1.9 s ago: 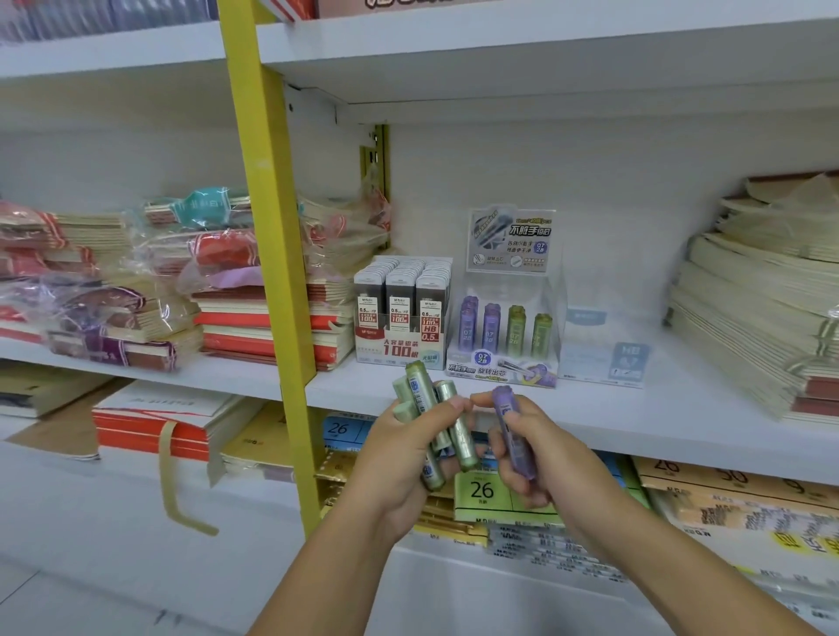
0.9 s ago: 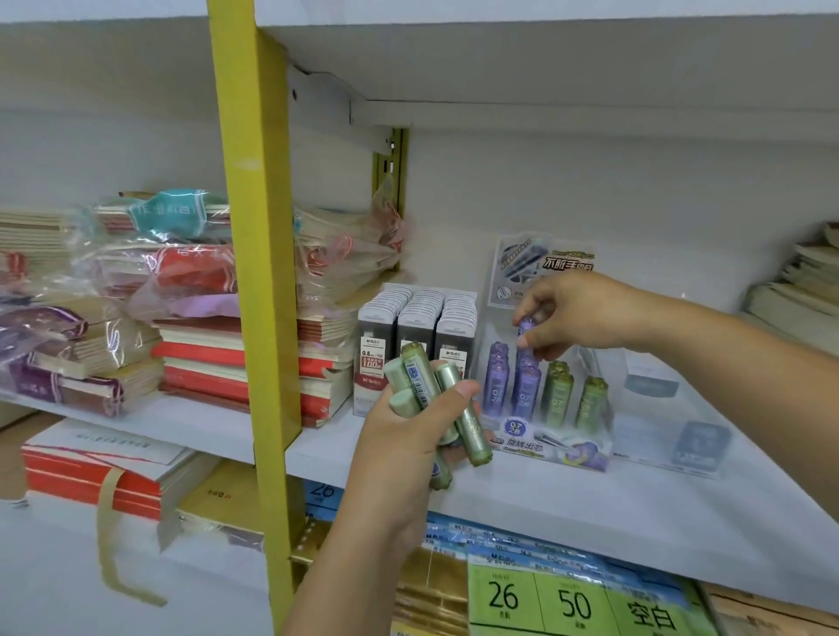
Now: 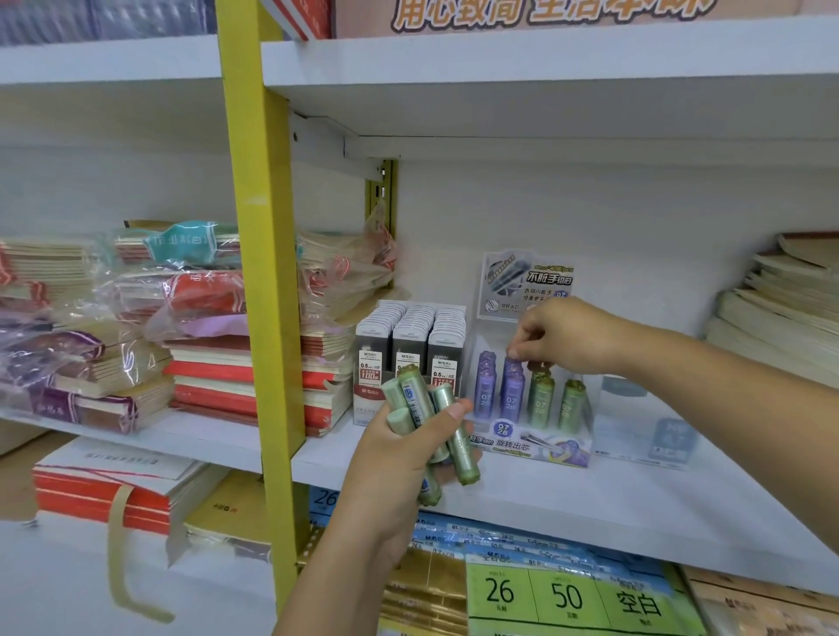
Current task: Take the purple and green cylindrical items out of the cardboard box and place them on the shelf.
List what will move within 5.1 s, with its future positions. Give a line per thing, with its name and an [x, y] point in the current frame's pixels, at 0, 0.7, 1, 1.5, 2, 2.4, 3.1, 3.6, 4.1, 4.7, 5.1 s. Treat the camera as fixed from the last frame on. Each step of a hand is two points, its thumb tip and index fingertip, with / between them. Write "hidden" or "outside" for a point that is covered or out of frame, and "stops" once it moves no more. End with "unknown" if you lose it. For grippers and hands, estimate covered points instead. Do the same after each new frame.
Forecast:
green cylindrical tube: [456, 434] [493, 445] [501, 438] [514, 390] [564, 360] [567, 364] [572, 373] [570, 376] hidden hidden hidden
purple cylindrical tube: hidden [457, 415] [456, 412] [455, 407] [455, 398] [455, 401] [459, 405] [472, 413] [496, 428] [481, 343] [489, 349]
green cylindrical tube: [421, 408] [444, 418] [427, 406] [438, 409] [438, 403] [437, 405] [439, 409] [447, 421] [460, 430] [417, 407] [414, 408]
green cylindrical tube: [397, 396] [415, 400] [401, 394] [413, 397] [413, 395] [411, 397] [415, 399] [421, 403] [430, 410] [389, 399] [385, 402]
green cylindrical tube: [413, 447] [436, 463] [420, 452] [427, 443] [425, 433] [423, 434] [425, 437] [429, 450] [436, 462] [390, 436] [386, 437]
left hand: [468, 414]/[453, 402] [490, 417]/[482, 397] [475, 411]/[457, 392] [486, 409]/[464, 394] [479, 412]/[463, 397] [481, 415]/[463, 403] [484, 420]/[465, 410] [490, 426]/[470, 410] [498, 430]/[488, 414] [429, 390]/[435, 399] [424, 395]/[431, 413]
right hand: [507, 352]/[510, 358] [491, 451]/[454, 390] [498, 445]/[479, 380] [539, 365]/[535, 348] [556, 345]/[554, 330] [559, 360]/[562, 344] [563, 360]/[564, 348] [553, 365]/[552, 365] [496, 399]/[485, 384] [481, 326]/[476, 324] [485, 342]/[483, 332]

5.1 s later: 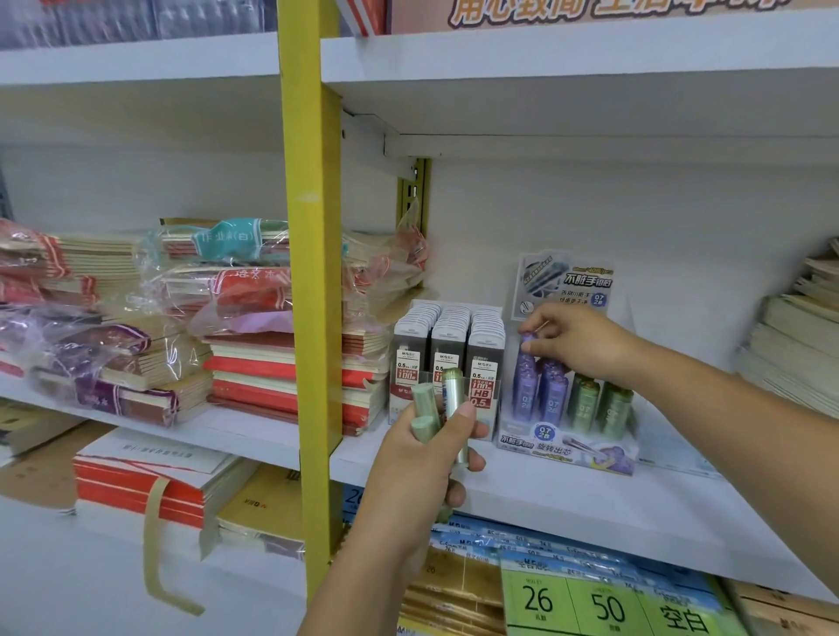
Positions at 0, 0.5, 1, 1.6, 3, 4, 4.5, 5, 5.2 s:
green cylindrical tube: [455, 409] [473, 398] [539, 414] [591, 340] hidden [581, 366] stops
green cylindrical tube: [426, 403] [442, 406] [480, 415] [472, 413] [519, 423] [597, 334] [605, 350] [609, 359] [605, 359]
green cylindrical tube: [427, 438] [431, 441] [462, 449] [462, 450] [483, 453] [467, 441] [501, 411] [494, 408] [493, 407]
left hand: [467, 397]/[472, 415] [490, 414]/[481, 389] [515, 420]/[511, 418] [497, 415]/[499, 420] [546, 434]/[548, 421] [499, 428]/[484, 410] [502, 409]/[521, 390] [496, 405]/[519, 390] [492, 404]/[516, 402]
right hand: [521, 345]/[519, 334] [531, 306]/[517, 317] [545, 361]/[543, 356] [585, 321]/[584, 303] [526, 413]/[505, 378] [593, 339]/[578, 290] [599, 350]/[609, 325] [598, 361]/[595, 338] [592, 359]/[595, 340]

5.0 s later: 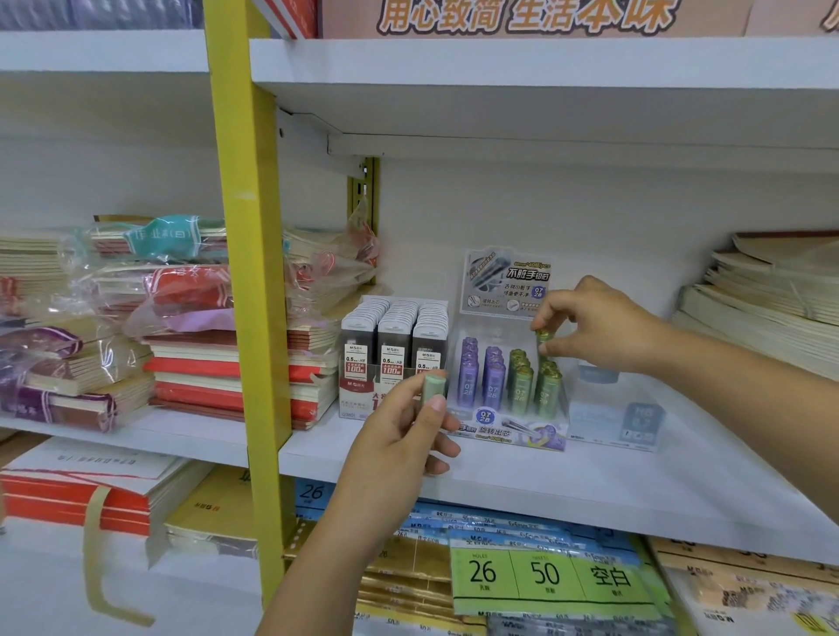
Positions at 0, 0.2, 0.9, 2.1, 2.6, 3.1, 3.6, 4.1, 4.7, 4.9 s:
green cylindrical tube: [433, 395] [432, 394] [462, 394] [536, 295] [509, 339] [516, 340] [515, 347] [518, 351] hidden hidden
left hand: [436, 393]/[456, 377] [433, 391]/[454, 389] [462, 405]/[464, 359] [490, 424]/[493, 383] [491, 430]/[490, 382] [493, 431]/[492, 383] [493, 431]/[492, 383] [482, 431]/[490, 393] outside outside
right hand: [535, 349]/[531, 328] [529, 347]/[531, 329] [523, 328]/[506, 329] [537, 296]/[534, 266] [513, 333]/[502, 318] [522, 334]/[516, 325] [512, 336]/[506, 332] [529, 307]/[507, 303] outside outside

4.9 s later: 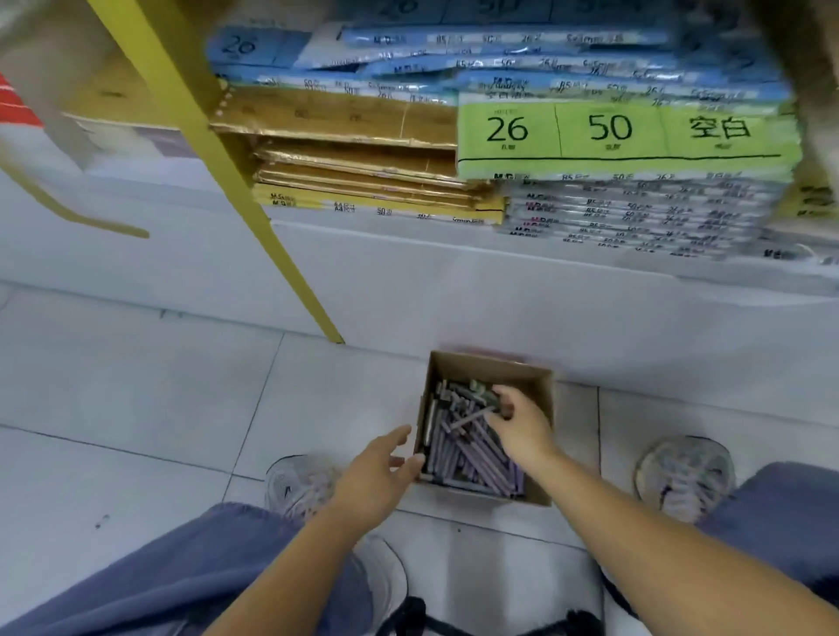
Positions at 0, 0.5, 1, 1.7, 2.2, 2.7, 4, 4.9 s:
green cylindrical tube: hidden hidden hidden hidden hidden [485, 434] [397, 427] [402, 437]
green cylindrical tube: hidden hidden hidden hidden hidden [464, 404] [381, 435] [385, 443]
left hand: [422, 450]/[409, 420] [417, 455]/[424, 423] [418, 456]/[425, 420] [419, 457]/[423, 421] [418, 456]/[422, 421] [426, 431]/[423, 394] [409, 436]/[403, 436] [419, 442]/[410, 444]
right hand: [486, 412]/[490, 387] [472, 407]/[494, 388] [470, 405]/[482, 382] [469, 405]/[475, 384] [466, 404]/[470, 389] [471, 407]/[465, 393] [471, 400]/[479, 379] [441, 415]/[448, 392]

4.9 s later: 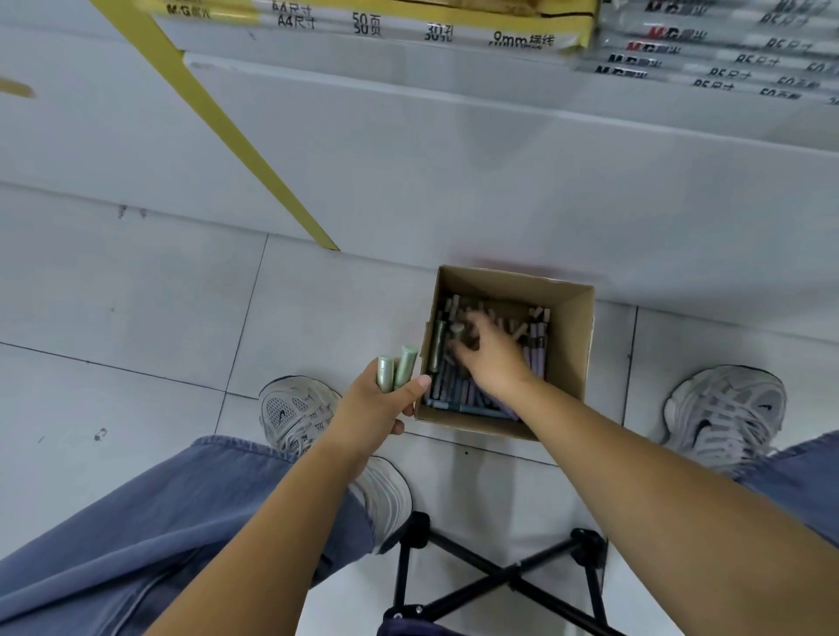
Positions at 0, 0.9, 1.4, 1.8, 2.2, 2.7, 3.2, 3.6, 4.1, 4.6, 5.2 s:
green cylindrical tube: hidden hidden [522, 340] [643, 297] hidden hidden hidden hidden hidden hidden hidden
green cylindrical tube: hidden hidden [493, 345] [557, 305] hidden hidden hidden hidden hidden hidden hidden
green cylindrical tube: [405, 367] [403, 367] [431, 334] [528, 271] hidden hidden hidden hidden hidden hidden hidden
green cylindrical tube: [385, 374] [383, 374] [405, 347] [467, 288] hidden hidden hidden hidden hidden hidden hidden
left hand: [425, 374]/[414, 375] [422, 375]/[412, 376] [442, 341]/[449, 346] [578, 313]/[582, 287] unknown
right hand: [452, 339]/[461, 312] [436, 366]/[444, 351] [508, 324]/[498, 307] [648, 310]/[629, 238] unknown

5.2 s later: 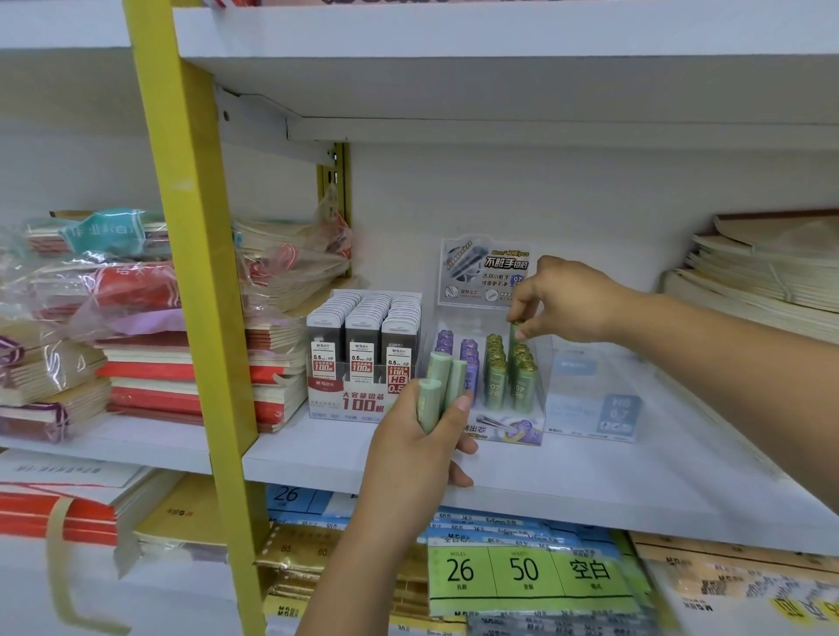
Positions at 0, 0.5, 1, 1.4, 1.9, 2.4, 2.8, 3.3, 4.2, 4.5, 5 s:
green cylindrical tube: [455, 384] [455, 380] [487, 387] [474, 405] [506, 291] [486, 330] [491, 332] hidden hidden hidden hidden
green cylindrical tube: [438, 372] [435, 379] [418, 387] [420, 382] [426, 370] [429, 380] [429, 381] [432, 385] [488, 403] [518, 288] [509, 324]
green cylindrical tube: [429, 404] [416, 403] [393, 405] [389, 399] [403, 395] [408, 401] [408, 402] [403, 404] [411, 406] [426, 391] [427, 399]
left hand: [459, 388]/[466, 389] [464, 387]/[466, 386] [455, 404]/[452, 387] [440, 389]/[442, 387] [432, 377]/[444, 387] [434, 385]/[437, 404] [435, 387]/[438, 406] [442, 387]/[449, 398] [458, 391]/[448, 384] [434, 382]/[439, 378] [441, 390]/[444, 382]
right hand: [510, 333]/[505, 317] [500, 297]/[488, 301] [507, 388]/[496, 370] [478, 419]/[459, 380] [501, 274]/[496, 256] [483, 317]/[477, 307] [487, 326]/[488, 318] [459, 315]/[445, 314] [473, 398]/[442, 353] [511, 278]/[516, 252] [507, 327]/[507, 305]

